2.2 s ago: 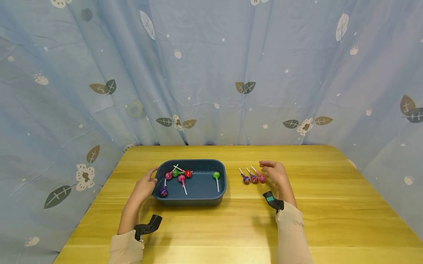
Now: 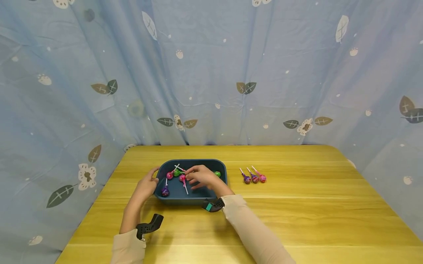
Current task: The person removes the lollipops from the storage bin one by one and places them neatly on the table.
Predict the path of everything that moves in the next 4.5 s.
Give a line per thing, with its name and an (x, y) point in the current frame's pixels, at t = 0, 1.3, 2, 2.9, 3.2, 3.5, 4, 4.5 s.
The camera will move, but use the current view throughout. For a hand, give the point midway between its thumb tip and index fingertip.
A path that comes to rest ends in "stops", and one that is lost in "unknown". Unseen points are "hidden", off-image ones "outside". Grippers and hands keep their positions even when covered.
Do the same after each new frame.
pink lollipop: (183, 180) (182, 180) (184, 180) (203, 173) (210, 171) (218, 170) (232, 166) (241, 164)
right hand: (183, 175) (181, 182) (182, 182) (199, 174) (206, 171) (215, 169) (228, 165) (239, 164)

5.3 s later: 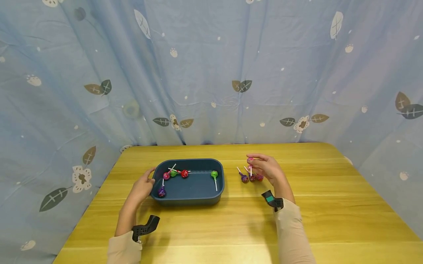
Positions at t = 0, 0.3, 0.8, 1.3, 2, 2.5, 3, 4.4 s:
pink lollipop: (251, 161) (254, 161) (259, 163) (263, 165) (268, 167) (268, 172) (266, 175) (266, 176)
right hand: (247, 159) (252, 158) (258, 161) (262, 162) (266, 166) (265, 172) (264, 176) (268, 174)

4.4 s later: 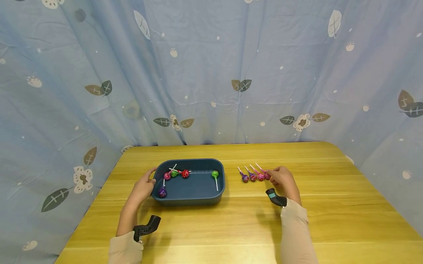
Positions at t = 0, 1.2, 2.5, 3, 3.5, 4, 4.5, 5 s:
purple lollipop: (163, 192) (163, 192) (163, 192) (163, 192) (163, 192) (163, 192) (167, 190) (177, 191)
right hand: (268, 174) (256, 169) (180, 177) (166, 181) (159, 183) (156, 189) (158, 186) (170, 186)

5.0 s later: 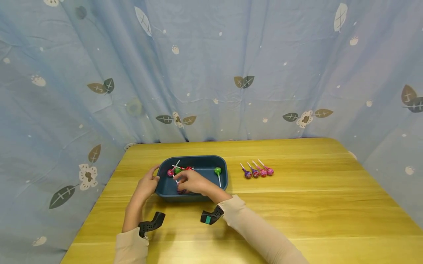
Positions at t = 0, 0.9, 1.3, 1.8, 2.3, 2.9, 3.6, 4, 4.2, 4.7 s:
purple lollipop: (180, 188) (205, 178) (214, 175) (232, 168) (248, 161) (270, 161) (276, 167) stops
right hand: (173, 183) (201, 175) (211, 171) (229, 163) (247, 157) (269, 156) (274, 163) stops

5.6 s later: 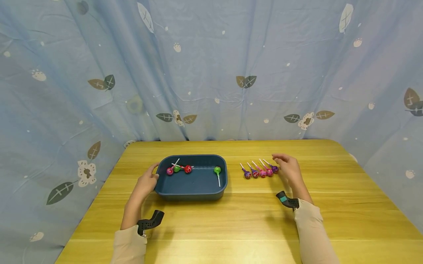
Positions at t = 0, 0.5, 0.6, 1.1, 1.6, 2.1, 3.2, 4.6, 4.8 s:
right hand: (274, 156) (266, 155) (262, 156) (235, 160) (210, 159) (194, 160) (182, 166) (189, 165) (192, 166)

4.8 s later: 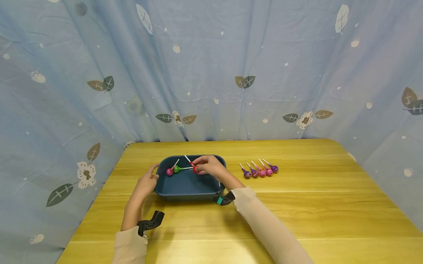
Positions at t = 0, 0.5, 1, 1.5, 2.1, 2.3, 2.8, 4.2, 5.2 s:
red lollipop: (195, 168) (205, 167) (216, 166) (223, 167) (240, 159) (246, 157) (260, 154) (282, 165) (281, 167)
right hand: (192, 166) (203, 165) (214, 164) (222, 164) (239, 156) (245, 154) (260, 151) (281, 162) (280, 164)

